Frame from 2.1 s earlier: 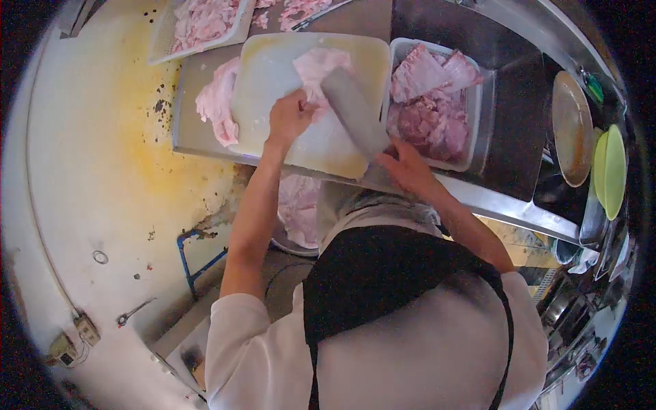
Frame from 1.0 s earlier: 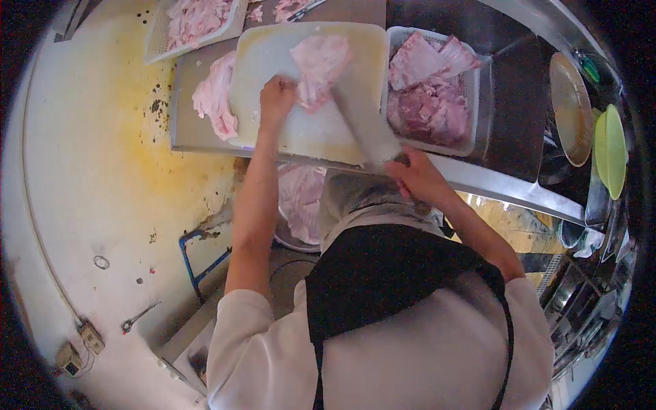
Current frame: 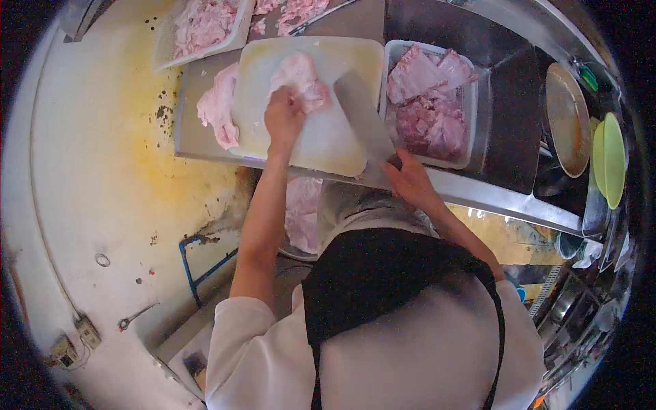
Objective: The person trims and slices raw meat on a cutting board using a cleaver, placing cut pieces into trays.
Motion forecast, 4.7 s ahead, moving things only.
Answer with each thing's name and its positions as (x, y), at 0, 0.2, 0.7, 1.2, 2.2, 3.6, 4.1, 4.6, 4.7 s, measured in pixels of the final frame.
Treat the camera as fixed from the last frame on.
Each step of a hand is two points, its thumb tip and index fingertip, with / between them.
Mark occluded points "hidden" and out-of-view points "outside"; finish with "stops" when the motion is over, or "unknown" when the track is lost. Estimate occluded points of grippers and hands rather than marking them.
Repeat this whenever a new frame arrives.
steel meat cleaver: (365, 120) (343, 103) (340, 126) (334, 124) (316, 107) (282, 103) (359, 142) (381, 132) (388, 129)
fatty piece of raw meat: (300, 81) (293, 79) (289, 80) (287, 79) (281, 79) (284, 79) (284, 83) (301, 83) (303, 79)
left hand: (302, 101)/(294, 95) (310, 113)/(309, 103) (304, 117)/(302, 108) (301, 119)/(298, 111) (294, 112)/(289, 111) (295, 123)/(286, 121) (192, 60)/(184, 57) (299, 73)/(296, 70) (295, 61)/(295, 57)
right hand: (383, 165)/(385, 150) (358, 143)/(368, 130) (356, 162)/(364, 151) (351, 157)/(360, 143) (337, 143)/(344, 128) (315, 126)/(315, 109) (387, 175)/(394, 158) (400, 177)/(406, 167) (404, 174)/(409, 165)

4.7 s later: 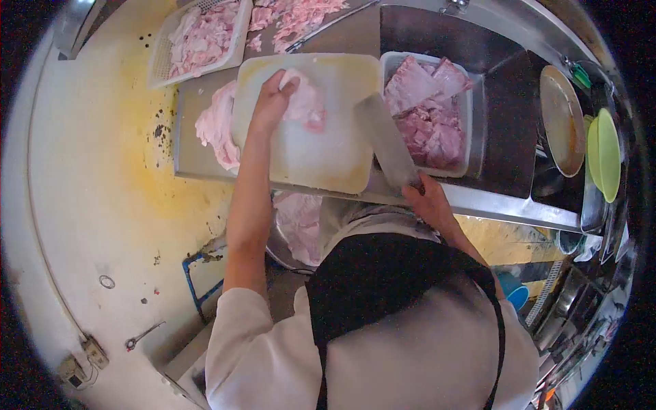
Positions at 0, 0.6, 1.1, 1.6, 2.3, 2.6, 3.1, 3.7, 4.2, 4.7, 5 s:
steel meat cleaver: (388, 146) (348, 118) (330, 109) (330, 114) (325, 105) (327, 128) (328, 142) (312, 124) (316, 119) (322, 145) (308, 122)
fatty piece of raw meat: (304, 100) (312, 98) (309, 101) (314, 103) (315, 100) (320, 96) (316, 98) (320, 100) (321, 98) (308, 103) (319, 99)
left hand: (295, 81)/(294, 76) (318, 123)/(304, 102) (321, 130)/(300, 110) (323, 131)/(300, 110) (299, 118)/(296, 119) (298, 123)/(296, 123) (292, 124)/(290, 124) (287, 125)/(282, 126) (290, 127)/(285, 124) (285, 130)/(281, 127) (283, 134)/(276, 130)
right hand: (406, 190)/(410, 180) (373, 157)/(377, 149) (355, 135)/(359, 133) (352, 146)/(357, 144) (341, 139)/(343, 133) (340, 164)/(345, 156) (345, 178)/(349, 166) (329, 158)/(338, 145) (332, 155)/(340, 148) (342, 181)/(345, 172) (323, 156)/(333, 149)

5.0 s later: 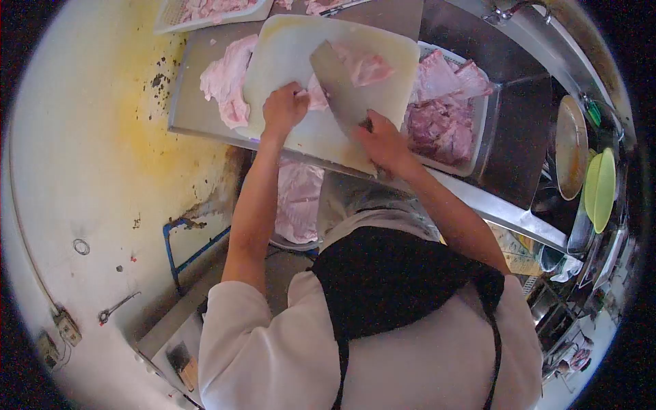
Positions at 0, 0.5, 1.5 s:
steel meat cleaver: (340, 89) (317, 84) (438, 128)
left hand: (305, 98)/(296, 93) (310, 94)/(307, 85) (353, 63)/(354, 49)
right hand: (353, 128)/(360, 123) (344, 121)/(347, 106) (440, 175)/(443, 172)

